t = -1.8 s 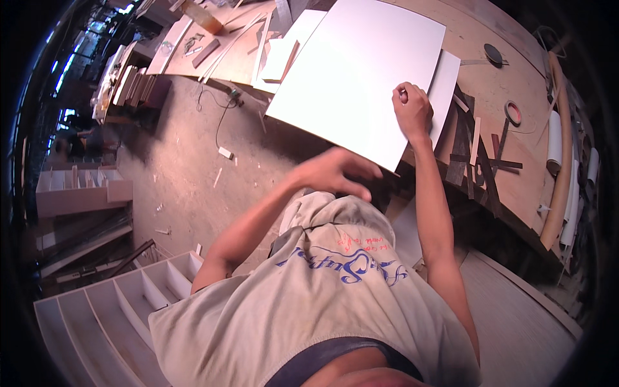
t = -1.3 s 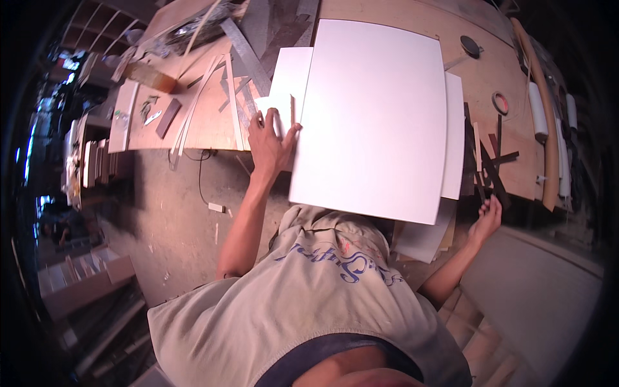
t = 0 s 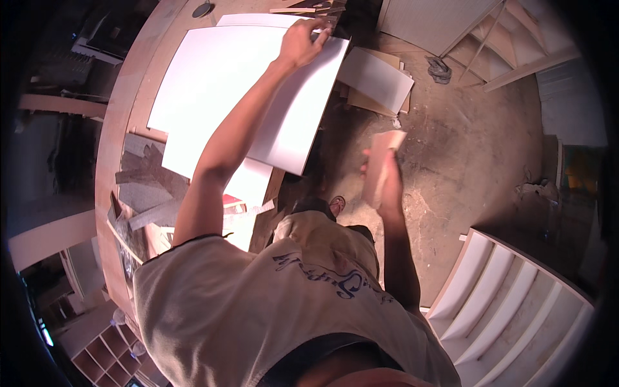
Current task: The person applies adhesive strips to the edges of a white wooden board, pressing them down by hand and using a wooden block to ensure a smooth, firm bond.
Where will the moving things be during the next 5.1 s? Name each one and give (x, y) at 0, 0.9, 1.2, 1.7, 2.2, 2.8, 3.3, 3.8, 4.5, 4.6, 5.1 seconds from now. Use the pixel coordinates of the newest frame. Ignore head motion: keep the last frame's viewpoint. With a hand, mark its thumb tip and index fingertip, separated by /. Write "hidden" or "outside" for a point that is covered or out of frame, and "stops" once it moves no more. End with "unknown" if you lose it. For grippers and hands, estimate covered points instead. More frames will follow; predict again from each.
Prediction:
white wooden board: (247, 89) (252, 99) (251, 99) (249, 98) (248, 99) (252, 96) (247, 94) (237, 96) (237, 96) (237, 96) (242, 75)
white-faced wooden block: (381, 168) (359, 73) (368, 81) (349, 152) (333, 200) (367, 104) (357, 126) (337, 161) (213, 234) (222, 249) (222, 249)
left hand: (330, 33)/(327, 28) (355, 34)/(349, 34) (359, 30)/(351, 32) (363, 29)/(347, 23) (361, 28)/(347, 23) (358, 27)/(351, 27) (351, 27)/(346, 27) (344, 14)/(341, 13) (196, 212)/(207, 212) (193, 227)/(202, 225) (169, 161)/(194, 163)
right hand: (394, 154)/(377, 144) (361, 60)/(359, 65) (368, 64)/(364, 70) (341, 161)/(343, 141) (326, 211)/(328, 179) (363, 91)/(360, 91) (352, 122)/(347, 114) (337, 185)/(345, 151) (354, 113)/(351, 105) (340, 96)/(332, 93) (282, 75)/(279, 77)

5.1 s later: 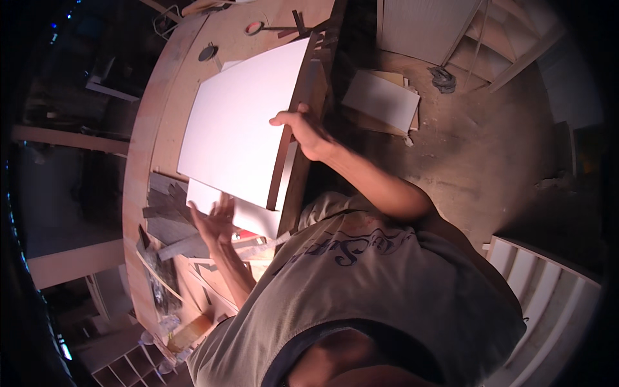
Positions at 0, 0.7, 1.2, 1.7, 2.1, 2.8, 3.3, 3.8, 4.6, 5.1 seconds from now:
white wooden board: (242, 126) (243, 53) (418, 16) (402, 89) (386, 96) (379, 102) stops
white wooden board: (242, 213) (242, 213) (242, 213) (242, 213) (242, 213) (242, 213) (242, 213) (242, 213) (241, 158) (241, 153)
left hand: (190, 202)/(214, 202) (210, 108)/(223, 104) (355, 41)/(353, 56) (377, 100)/(371, 105) (363, 108)/(356, 116) (375, 172)/(373, 181) (363, 247)/(365, 246) (226, 224)/(223, 219) (194, 194)/(199, 185) (195, 194)/(206, 188)
right hand: (276, 122)/(276, 123) (364, 89)/(330, 66) (459, 46)/(456, 52) (432, 111)/(427, 120) (410, 109)/(408, 117) (408, 149)/(407, 149) (352, 139)/(354, 137) (207, 186)/(196, 177) (197, 199)/(194, 189) (178, 201)/(173, 192)

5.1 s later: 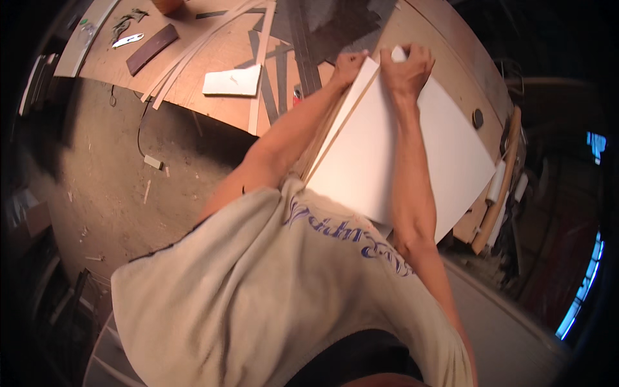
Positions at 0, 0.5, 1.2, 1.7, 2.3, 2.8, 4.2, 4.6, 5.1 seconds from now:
white wooden board: (401, 150) (417, 159) (390, 136) (383, 155) (394, 163) (387, 173) stops
long edge banding strip: hidden hidden hidden hidden hidden hidden (392, 78) (446, 127) (420, 216)
wide dark laminate strip: (303, 46) (303, 46) (303, 46) (303, 46) (303, 46) (303, 31) (404, 53) (321, 24) (307, 17)
left hand: (367, 53)/(364, 64) (361, 121)/(361, 124) (362, 99)/(343, 111) (347, 131)/(319, 141) (304, 47)/(293, 41) (291, 6)/(277, 3) (412, 55)/(403, 61) (327, 14)/(316, 20) (307, 3)/outside
right hand: (387, 48)/(399, 48) (410, 55)/(443, 47) (447, 189)/(446, 196) (448, 208)/(449, 212) (448, 239)/(457, 239) (410, 276)/(420, 276) (402, 63)/(403, 69) (499, 151)/(492, 144) (419, 247)/(410, 246)

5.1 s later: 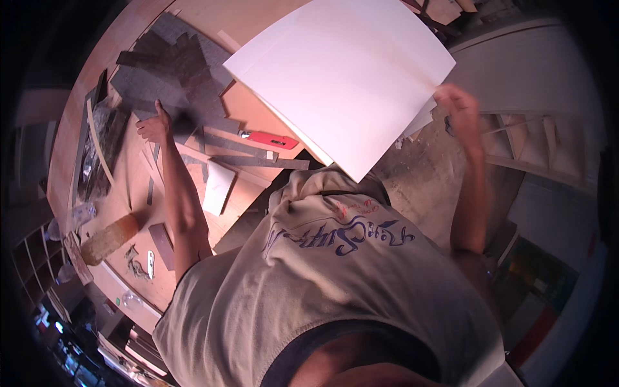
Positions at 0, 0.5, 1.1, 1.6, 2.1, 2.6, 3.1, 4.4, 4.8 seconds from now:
long edge banding strip: (411, 73) (375, 107) (394, 166) (393, 145) (391, 135) (393, 136) (393, 132) (405, 119) (405, 118)
left hand: (160, 100)/(139, 123) (299, 154)/(280, 152) (316, 233)/(300, 229) (342, 201)/(332, 203) (336, 190)/(328, 193) (336, 185)/(327, 189) (331, 188)/(323, 194) (385, 135)/(379, 136) (385, 135)/(385, 136)
right hand: (441, 92)/(437, 98) (383, 107)/(386, 102) (444, 129)/(437, 123) (439, 105)/(436, 102) (434, 101)/(435, 97) (432, 99)/(432, 96) (431, 98)/(431, 96) (427, 100)/(427, 96) (426, 101)/(426, 97)

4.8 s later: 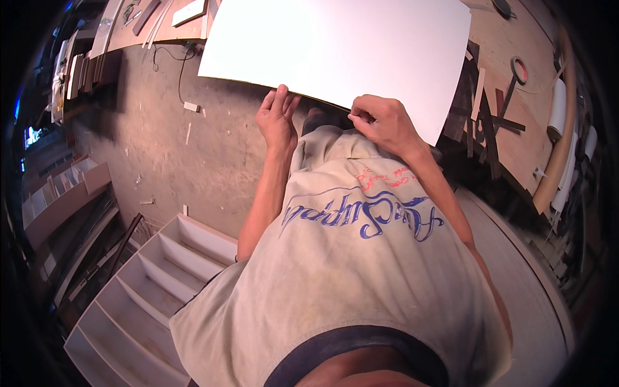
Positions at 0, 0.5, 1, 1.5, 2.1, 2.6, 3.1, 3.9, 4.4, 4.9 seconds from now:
white wooden board: (343, 48) (343, 48) (343, 48) (343, 48) (343, 48) (343, 48) (348, 31) (335, 21) (340, 22) (332, 24)
long edge banding strip: (314, 99) (326, 103) (327, 102) (329, 102) (323, 102) (323, 103) (317, 106) (316, 98) stops
left hand: (282, 86)/(284, 90) (335, 104)/(333, 109) (338, 110)/(337, 114) (395, 125)/(393, 125) (394, 126)/(390, 115) (419, 140)/(417, 135) (414, 137)/(415, 129) (246, 84)/(249, 83) (215, 73)/(210, 70) (218, 74)/(209, 73)
right hand: (355, 117)/(361, 114) (444, 108)/(450, 105) (422, 120)/(433, 124) (421, 143)/(437, 126) (421, 144)/(424, 141) (438, 128)/(447, 115) (432, 124)/(432, 122) (430, 125)/(432, 112) (431, 125)/(434, 109) (435, 123)/(443, 104)

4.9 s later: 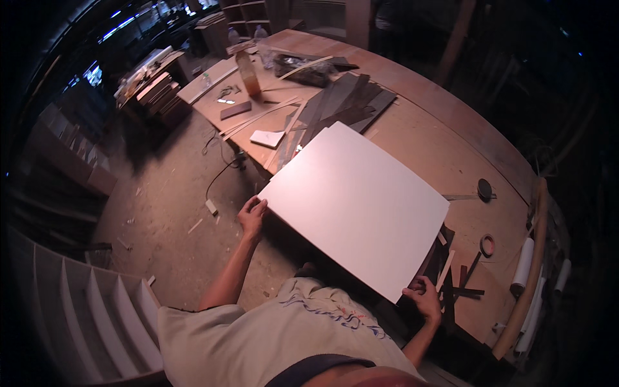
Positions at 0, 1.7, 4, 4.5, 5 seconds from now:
white-faced wooden block: (267, 138) (267, 138) (282, 146) (283, 132) (249, 232)
long edge banding strip: (324, 255) (314, 243) (319, 251) stops
left hand: (265, 201)/(258, 195) (272, 202)/(275, 198) (270, 156)/(281, 140) (266, 138)/(287, 131) (292, 227)/(311, 239)
right hand: (403, 292)/(415, 279) (296, 151)/(300, 141) (326, 156)/(331, 153) (271, 163)/(289, 163) (261, 244)/(271, 261)

